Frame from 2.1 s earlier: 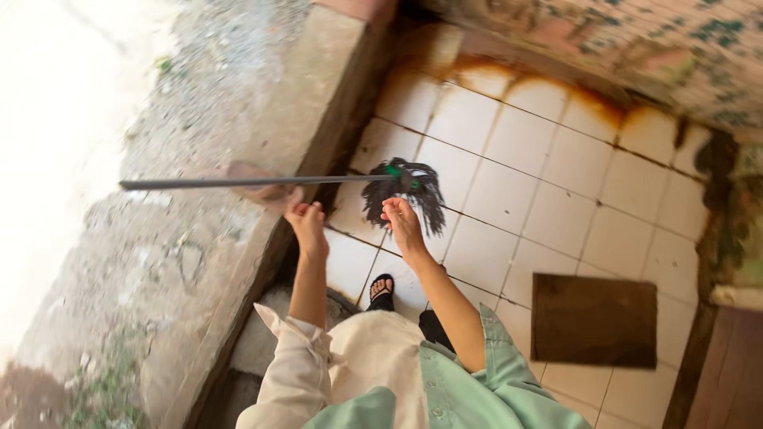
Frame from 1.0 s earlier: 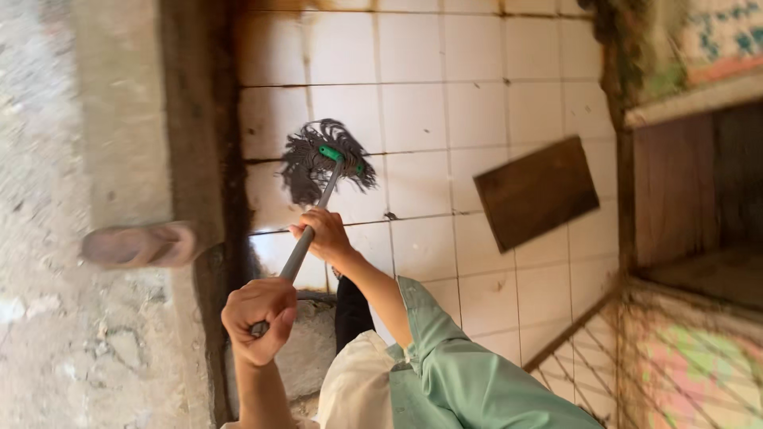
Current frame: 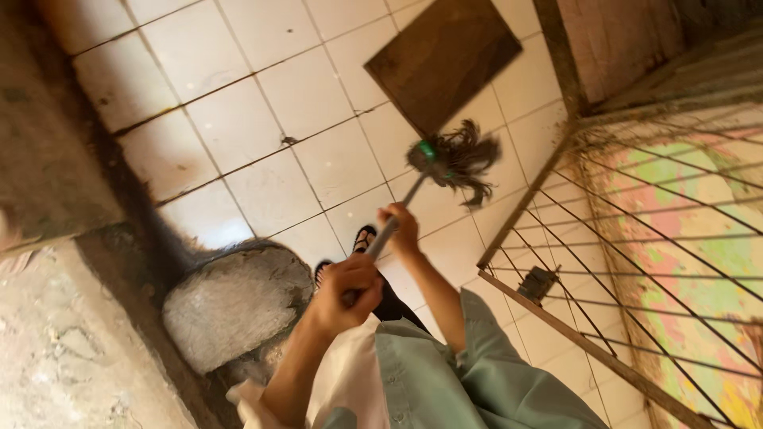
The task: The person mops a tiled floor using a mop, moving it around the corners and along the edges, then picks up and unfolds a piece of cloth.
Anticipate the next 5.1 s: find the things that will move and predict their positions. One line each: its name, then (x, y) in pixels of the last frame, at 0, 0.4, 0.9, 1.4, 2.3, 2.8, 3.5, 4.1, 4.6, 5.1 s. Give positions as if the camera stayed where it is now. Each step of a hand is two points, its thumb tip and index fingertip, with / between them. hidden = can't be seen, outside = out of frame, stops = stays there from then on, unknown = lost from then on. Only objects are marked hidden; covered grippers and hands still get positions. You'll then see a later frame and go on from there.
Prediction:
string mop with grey handle and green socket: (409, 197) (207, 246) (313, 301) (334, 299) (366, 284) (552, 165) (452, 258) (544, 180) (376, 382) (472, 355)
left hand: (377, 290)/(369, 295) (277, 333)/(271, 353) outside outside outside (548, 265)/(538, 267) (456, 365)/(450, 375) (535, 293)/(528, 296) outside outside
right hand: (379, 213)/(387, 223) (218, 274)/(234, 270) (296, 314)/(309, 315) (327, 309)/(338, 308) (335, 302)/(340, 304) (514, 212)/(523, 181) (390, 310)/(395, 310) (492, 214)/(503, 204) (348, 399)/(354, 393) (437, 357)/(441, 359)

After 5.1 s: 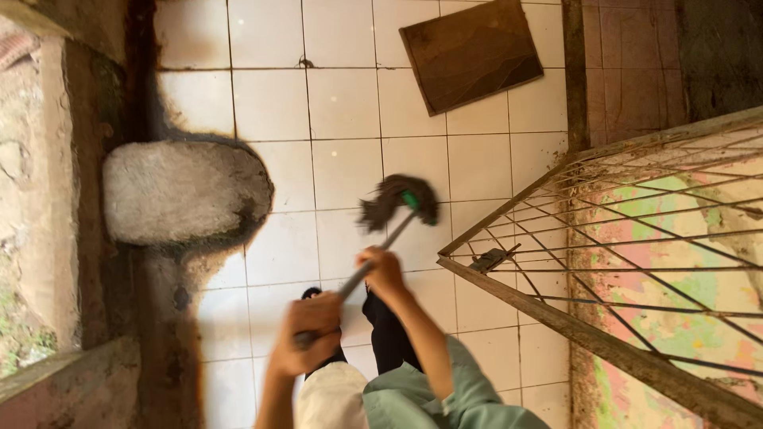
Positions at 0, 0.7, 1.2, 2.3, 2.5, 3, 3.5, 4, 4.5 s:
string mop with grey handle and green socket: (393, 235) (288, 192) (383, 240) (255, 324) (297, 280) (164, 422) (178, 385) (228, 277) (270, 194)
left hand: (335, 341)/(316, 338) (322, 314)/(314, 326) (348, 350)/(336, 352) outside (294, 422)/outside outside outside (268, 414)/outside (277, 308)/(259, 319)
right hand: (359, 261)/(362, 265) (295, 245)/(304, 243) (366, 270)/(371, 270) (280, 357)/(285, 350) (320, 298)/(328, 293) (222, 418)/(230, 410) (220, 407)/(231, 399) (278, 296)/(287, 292) (283, 228)/(293, 225)

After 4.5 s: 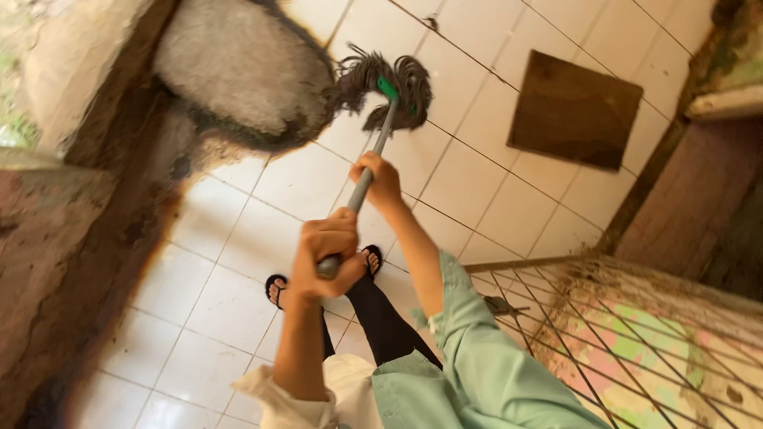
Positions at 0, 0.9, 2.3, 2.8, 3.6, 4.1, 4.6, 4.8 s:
string mop with grey handle and green socket: (383, 138) (450, 281) (348, 398) (422, 320) (554, 245) (502, 247) (566, 265) (538, 272)
left hand: (354, 258)/(333, 259) (370, 392)/(352, 387) outside outside (482, 313)/(475, 305) (440, 317)/(429, 310) (530, 317)/(523, 311) (488, 336)/(479, 332)
right hand: (352, 171)/(363, 176) (394, 284)/(398, 293) (292, 386)/(295, 387) (365, 315)/(374, 313) (470, 242)/(482, 245) (428, 243)/(431, 247) (496, 273)/(534, 271) (469, 263)/(488, 265)

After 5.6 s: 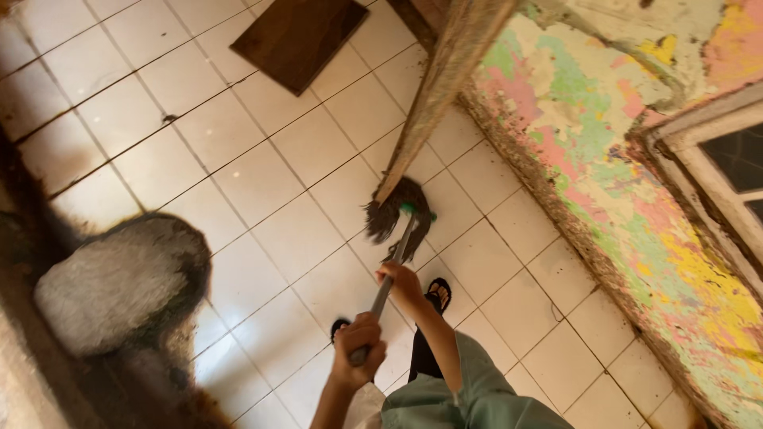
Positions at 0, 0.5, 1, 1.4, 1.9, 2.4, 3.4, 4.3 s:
string mop with grey handle and green socket: (402, 245) (488, 164) (597, 251) (551, 173) (567, 175) (637, 329) (702, 342) (693, 288)
left hand: (379, 342)/(369, 346) (499, 225)/(492, 226) (581, 255)/(570, 247) (557, 202)/(554, 201) (566, 208)/(556, 201) (615, 360)/(608, 352) (736, 399)/(720, 392) outside
right hand: (379, 273)/(381, 279) (452, 197)/(456, 194) (548, 252)/(550, 255) (493, 198)/(494, 199) (501, 195)/(503, 197) (568, 325)/(572, 329) (614, 333)/(617, 337) (752, 260)/(743, 254)

